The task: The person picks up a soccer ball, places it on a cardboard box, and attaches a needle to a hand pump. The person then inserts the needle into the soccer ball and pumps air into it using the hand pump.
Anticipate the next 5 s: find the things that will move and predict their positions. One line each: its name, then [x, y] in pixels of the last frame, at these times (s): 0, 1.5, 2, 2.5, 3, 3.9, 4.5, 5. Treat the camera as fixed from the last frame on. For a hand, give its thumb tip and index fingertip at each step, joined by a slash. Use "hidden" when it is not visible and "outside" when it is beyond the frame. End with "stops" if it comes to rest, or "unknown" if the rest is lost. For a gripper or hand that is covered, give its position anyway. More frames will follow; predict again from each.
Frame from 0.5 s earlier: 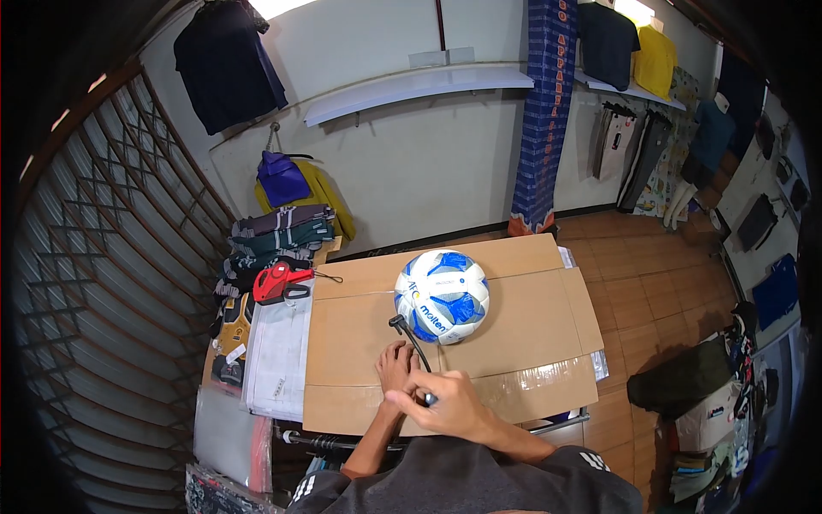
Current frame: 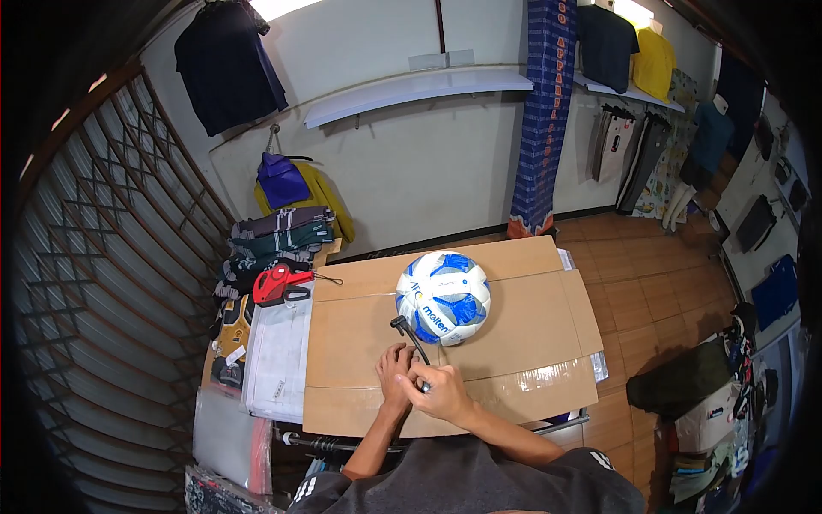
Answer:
black hand pump with hose: [421, 383] [414, 397] [430, 401] [415, 392] [417, 395] [418, 390] [423, 402] [414, 386]
right hand: [400, 377]/[413, 381] [386, 394]/[400, 396] [396, 399]/[412, 401] [391, 385]/[405, 389] [388, 393]/[404, 395] [388, 387]/[407, 390] [385, 402]/[405, 403] [390, 381]/[406, 383]

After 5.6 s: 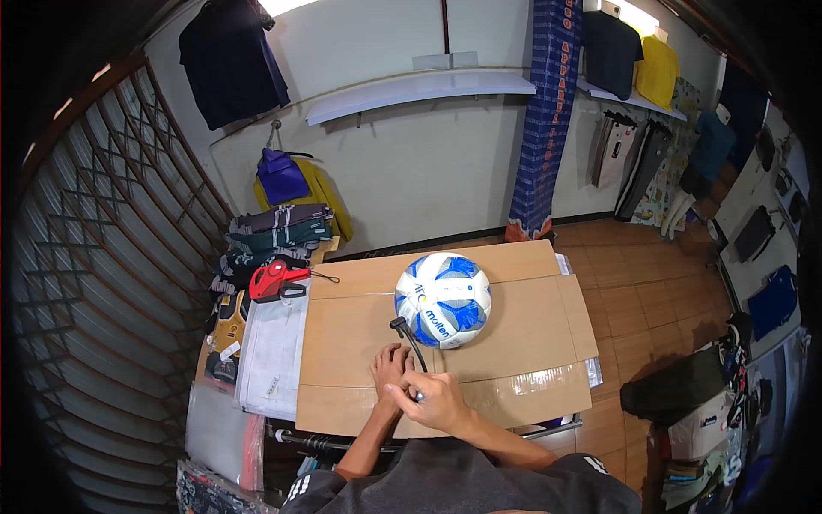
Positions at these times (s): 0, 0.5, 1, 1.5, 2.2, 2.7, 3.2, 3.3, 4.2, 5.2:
black hand pump with hose: [415, 392] [429, 407] [416, 394] [412, 406] [418, 405] [405, 399] [416, 406] stops
right hand: [390, 387]/[404, 390] [396, 410]/[412, 409] [393, 390]/[404, 392] [380, 406]/[397, 407] [380, 405]/[401, 406] [375, 394]/[393, 399] [373, 405]/[395, 405] [378, 397]/[397, 399] [383, 405]/[396, 406] [380, 407]/[402, 413]

